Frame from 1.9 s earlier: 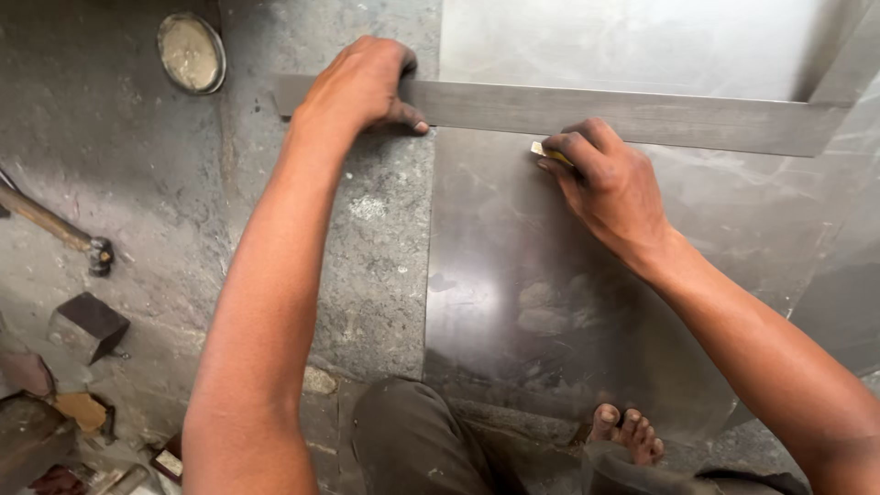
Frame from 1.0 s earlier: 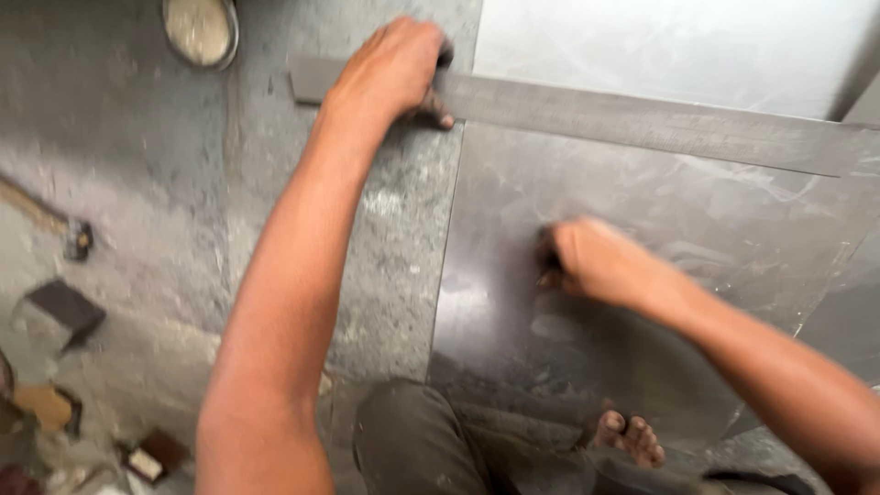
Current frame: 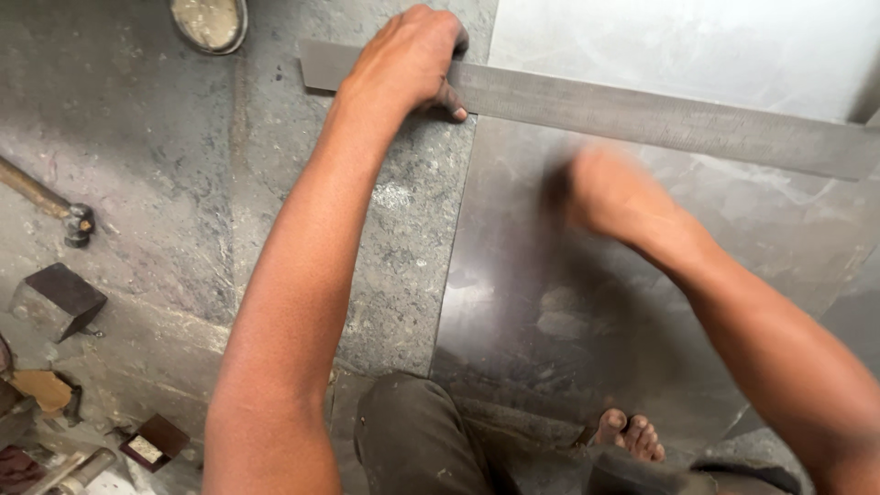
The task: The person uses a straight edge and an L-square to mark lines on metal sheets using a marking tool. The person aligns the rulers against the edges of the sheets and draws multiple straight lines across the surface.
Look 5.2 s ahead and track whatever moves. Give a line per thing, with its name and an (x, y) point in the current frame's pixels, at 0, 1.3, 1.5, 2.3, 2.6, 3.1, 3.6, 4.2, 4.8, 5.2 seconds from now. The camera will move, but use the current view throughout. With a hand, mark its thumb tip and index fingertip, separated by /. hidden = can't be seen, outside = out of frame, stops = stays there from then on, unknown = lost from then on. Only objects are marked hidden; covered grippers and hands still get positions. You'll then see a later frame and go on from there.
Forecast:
steel L-square: (612, 111) (622, 99) (625, 104) (619, 103) (632, 99) (623, 100) (621, 105) (619, 108) (626, 109) (630, 109)
small yellow marking tool: hidden (561, 135) (547, 125) (534, 122) (536, 119) (531, 133) (550, 137) (544, 133) (539, 129) (521, 198)
left hand: (459, 119)/(452, 50) (461, 117)/(451, 40) (462, 116)/(453, 42) (462, 116)/(453, 40) (462, 112)/(453, 42) (461, 112)/(453, 39) (464, 119)/(458, 42) (463, 119)/(462, 34) (462, 120)/(455, 45) (465, 119)/(458, 44)
right hand: (546, 199)/(542, 197) (550, 138)/(558, 127) (553, 135)/(558, 132) (537, 129)/(549, 129) (537, 123)/(546, 122) (543, 136)/(549, 134) (539, 139)/(548, 128) (523, 258)/(531, 248) (538, 137)/(546, 131) (522, 198)/(522, 185)

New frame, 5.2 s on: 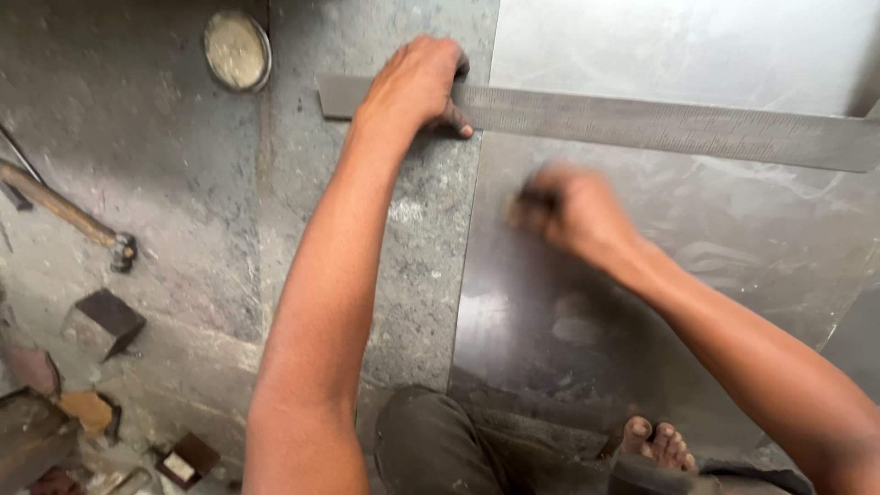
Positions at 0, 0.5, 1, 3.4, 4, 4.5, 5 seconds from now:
steel L-square: (619, 122) (626, 110) (686, 108) hidden hidden outside outside
small yellow marking tool: (520, 209) (528, 128) (604, 356) hidden hidden hidden hidden
long steel straight edge: hidden hidden hidden (731, 268) (735, 242) (753, 230) (746, 215)
left hand: (465, 139)/(456, 71) (467, 125)/(455, 59) (454, 184)/(421, 124) (814, 141)/(775, 107) (821, 141)/(815, 62) (826, 126)/(844, 49) (812, 109)/(828, 29)
right hand: (521, 209)/(521, 197) (536, 134)/(544, 132) (619, 375)/(600, 346) (663, 379)/(717, 367) (689, 378)/(719, 353) outside (862, 114)/(873, 86)

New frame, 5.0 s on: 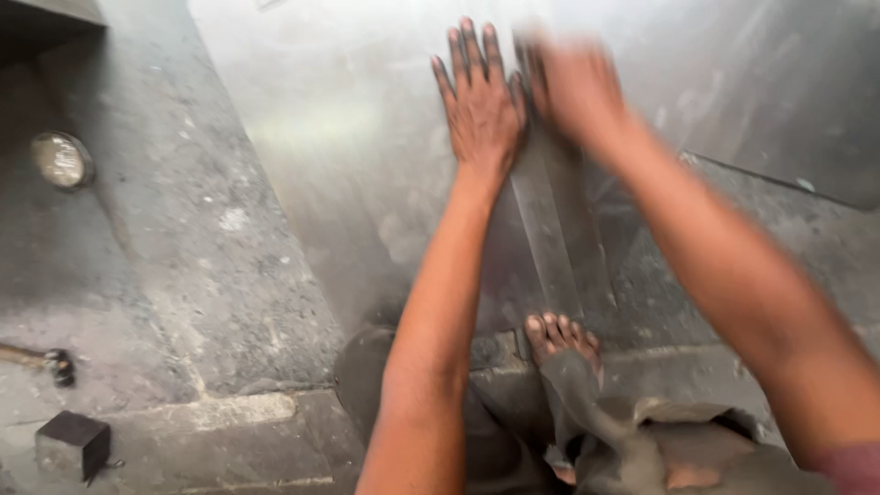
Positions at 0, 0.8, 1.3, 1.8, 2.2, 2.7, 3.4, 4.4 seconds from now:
long steel straight edge: (527, 165) (523, 147) (532, 142) (568, 161) (548, 138) (482, 181) (426, 200) (451, 220)
large silver metal sheet: (399, 124) (399, 124) (399, 124) (446, 176) (435, 157) (526, 144) (589, 136) (589, 136)
left hand: (513, 78)/(482, 29) (521, 96)/(485, 30) (523, 88)/(493, 24) (375, 254)/(325, 252) (366, 284)/(349, 290) (476, 297)/(445, 294) (422, 149)/(358, 119) (431, 147)/(376, 122)

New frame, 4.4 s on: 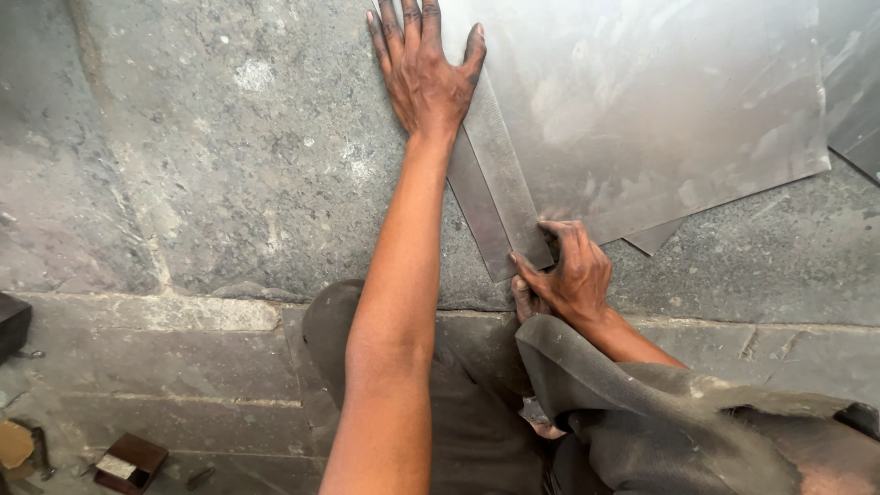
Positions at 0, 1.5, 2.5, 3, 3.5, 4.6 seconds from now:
small yellow marking tool: hidden hidden outside hidden hidden (570, 207)
left hand: (479, 26)/outside (489, 27)/outside (477, 18)/outside (470, 17)/outside (458, 26)/outside (467, 19)/outside
right hand: (514, 254)/(546, 222) (527, 263)/(558, 229) outside outside outside (577, 218)/(580, 205)

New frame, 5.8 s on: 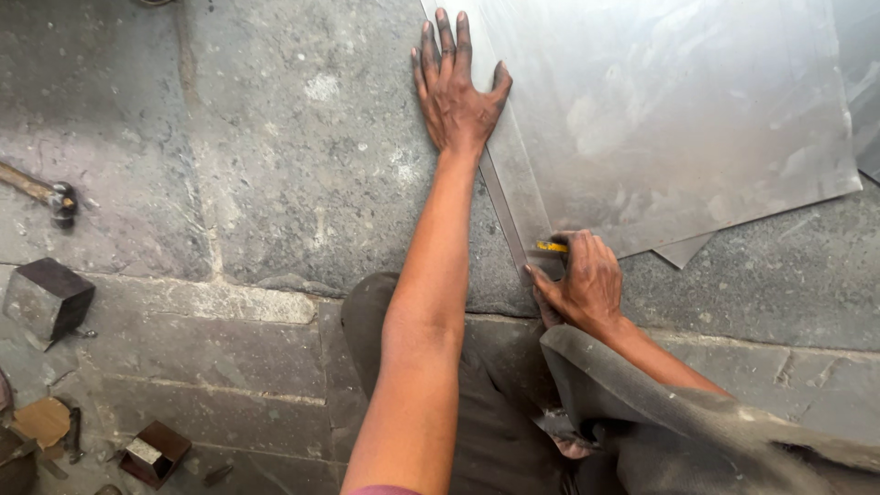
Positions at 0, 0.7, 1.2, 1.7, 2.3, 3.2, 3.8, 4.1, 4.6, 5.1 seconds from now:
small yellow marking tool: (553, 247) (557, 250) hidden hidden (571, 129) (550, 249) stops
right hand: (530, 266)/(559, 237) (532, 270)/(562, 242) outside/(573, 6) outside (581, 124)/(569, 115) (524, 273)/(555, 238) stops

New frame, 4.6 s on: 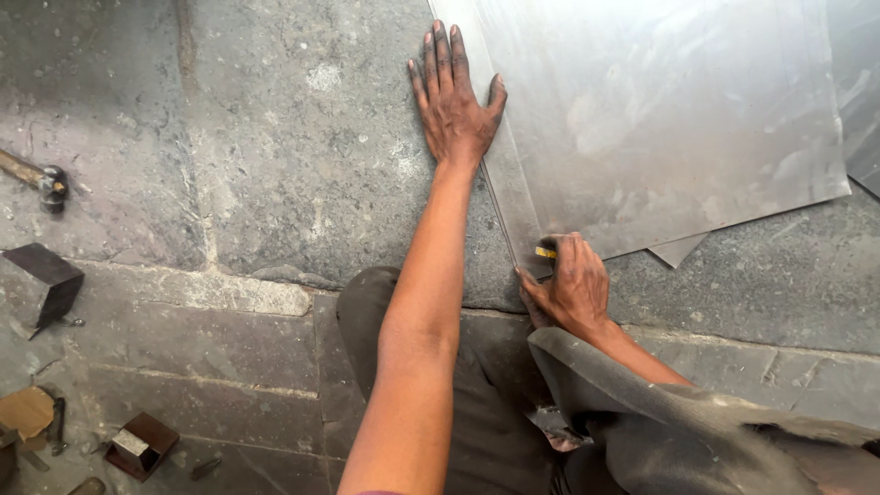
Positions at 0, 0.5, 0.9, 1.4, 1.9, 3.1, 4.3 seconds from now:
small yellow marking tool: (546, 253) (547, 253) (548, 251) hidden hidden (560, 228) (544, 241)
right hand: (520, 269)/(549, 243) (522, 269)/(551, 243) (527, 266)/(553, 240) outside unknown

